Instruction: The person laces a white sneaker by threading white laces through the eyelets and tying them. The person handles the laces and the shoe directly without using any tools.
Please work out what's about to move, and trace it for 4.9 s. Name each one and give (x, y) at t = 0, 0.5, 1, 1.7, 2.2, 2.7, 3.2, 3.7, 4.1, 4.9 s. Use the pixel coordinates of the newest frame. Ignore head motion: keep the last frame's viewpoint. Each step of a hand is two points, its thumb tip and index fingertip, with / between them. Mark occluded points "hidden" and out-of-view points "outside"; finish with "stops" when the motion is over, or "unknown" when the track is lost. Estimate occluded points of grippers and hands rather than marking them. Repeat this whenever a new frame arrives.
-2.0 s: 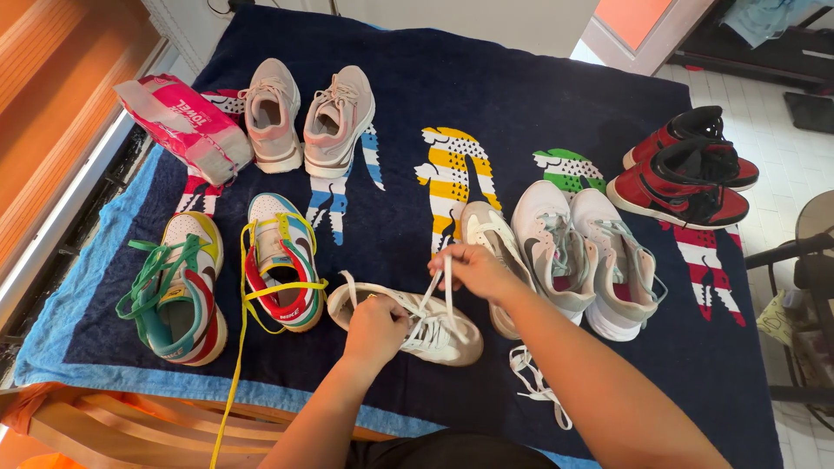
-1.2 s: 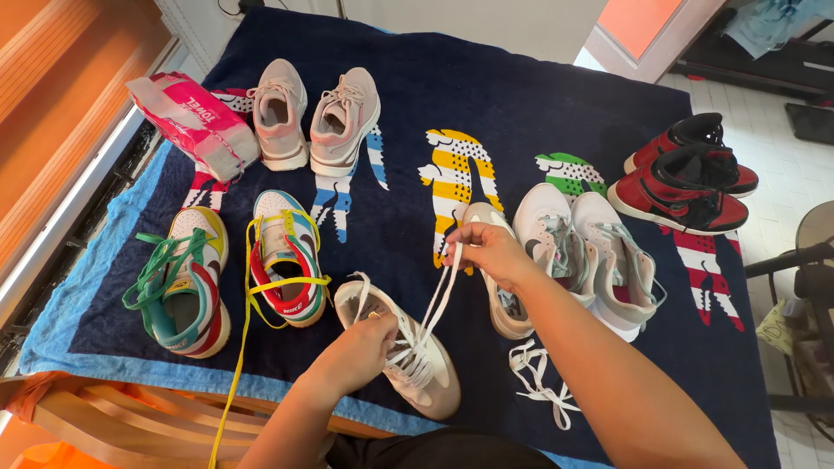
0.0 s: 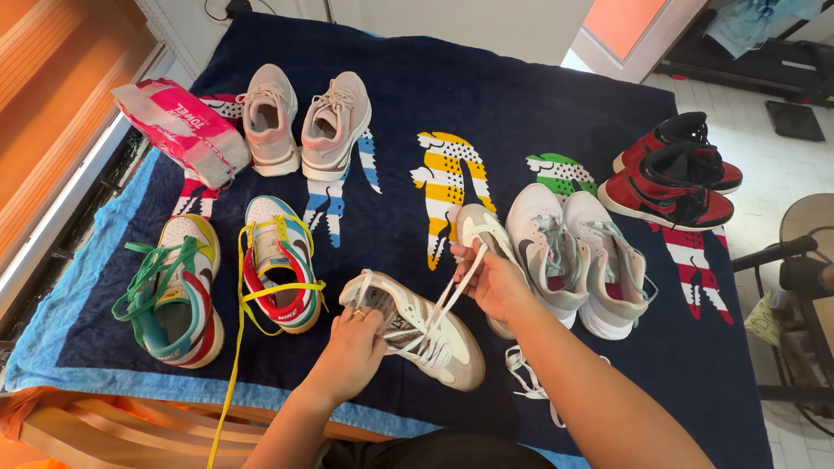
white shoelace: (430, 326) (420, 335) (431, 328) (444, 320) (432, 324) (409, 339) (411, 339) (439, 321) stops
left hand: (380, 340)/(378, 334) (365, 336)/(368, 340) (406, 345)/(401, 341) (424, 312)/(421, 312) (378, 339)/(376, 338) (310, 386)/(306, 385) (303, 370)/(301, 372) (429, 310)/(418, 313) (420, 316)/(417, 319) (427, 318)/(420, 318)
right hand: (478, 241)/(454, 253) (462, 266)/(446, 270) (466, 272)/(447, 297) (459, 290)/(452, 307) (466, 273)/(445, 305) (463, 284)/(437, 283) (461, 308)/(435, 289) (472, 305)/(450, 276) (473, 302)/(451, 277) (466, 305)/(444, 284)

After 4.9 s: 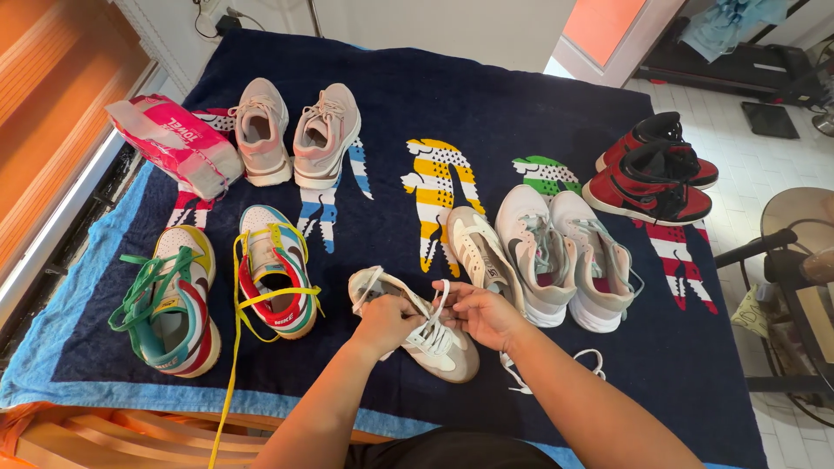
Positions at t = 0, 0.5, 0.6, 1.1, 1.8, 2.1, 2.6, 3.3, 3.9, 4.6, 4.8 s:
white shoelace: (430, 324) (424, 329) (424, 329) (421, 331) (416, 336) (421, 333) (418, 330) (429, 330) (428, 330) (409, 324) (400, 322)
left hand: (420, 321)/(413, 321) (412, 315)/(407, 322) (419, 316)/(411, 320) (411, 318)/(407, 323) (399, 298)/(401, 304) (416, 315)/(406, 314) (397, 309)/(397, 318) (424, 332)/(415, 327) (417, 322)/(414, 326) (402, 312)/(397, 309) (396, 304)/(391, 296)
right hand: (457, 306)/(436, 286) (454, 310)/(432, 294) (453, 309)/(431, 295) (453, 311)/(433, 301) (447, 319)/(433, 310) (443, 317)/(432, 307) (447, 317)/(438, 306) (448, 323)/(438, 312) (445, 329)/(436, 319) (416, 323)/(413, 318) (406, 323)/(401, 315)

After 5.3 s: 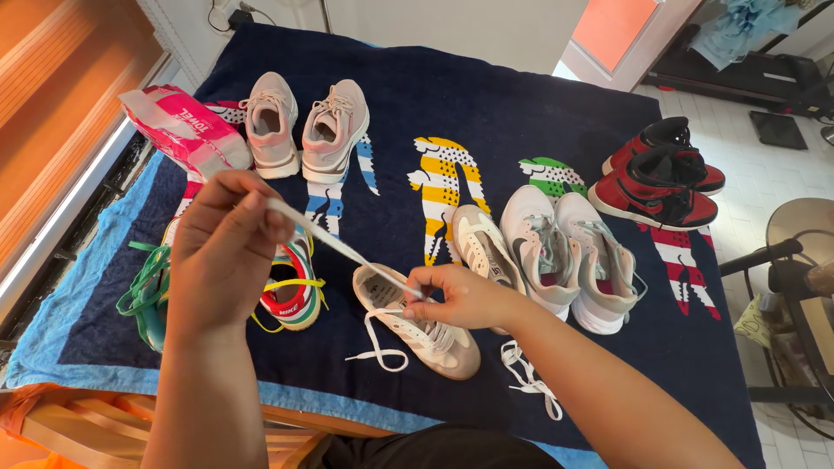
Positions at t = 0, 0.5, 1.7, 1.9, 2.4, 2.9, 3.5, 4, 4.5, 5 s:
white shoelace: (396, 289) (445, 291) (441, 326) (432, 338) (428, 341) (419, 340) (417, 342) (421, 339) stops
left hand: (258, 200)/(264, 189) (428, 323)/(431, 322) (422, 334)/(424, 331) (423, 333)/(423, 326) (418, 333)/(398, 310) (411, 326)/(407, 307) (408, 327)/(404, 304) (406, 333)/(404, 310) (407, 337)/(403, 311) (411, 337)/(405, 311)
right hand: (409, 316)/(413, 312) (475, 198)/(463, 222) (446, 311)/(446, 315) (439, 324)/(442, 321) (437, 326)/(435, 324) (432, 326)/(422, 325) (435, 335)/(426, 331) (434, 327)/(432, 327) (432, 330)/(429, 327) (429, 329)/(424, 326)

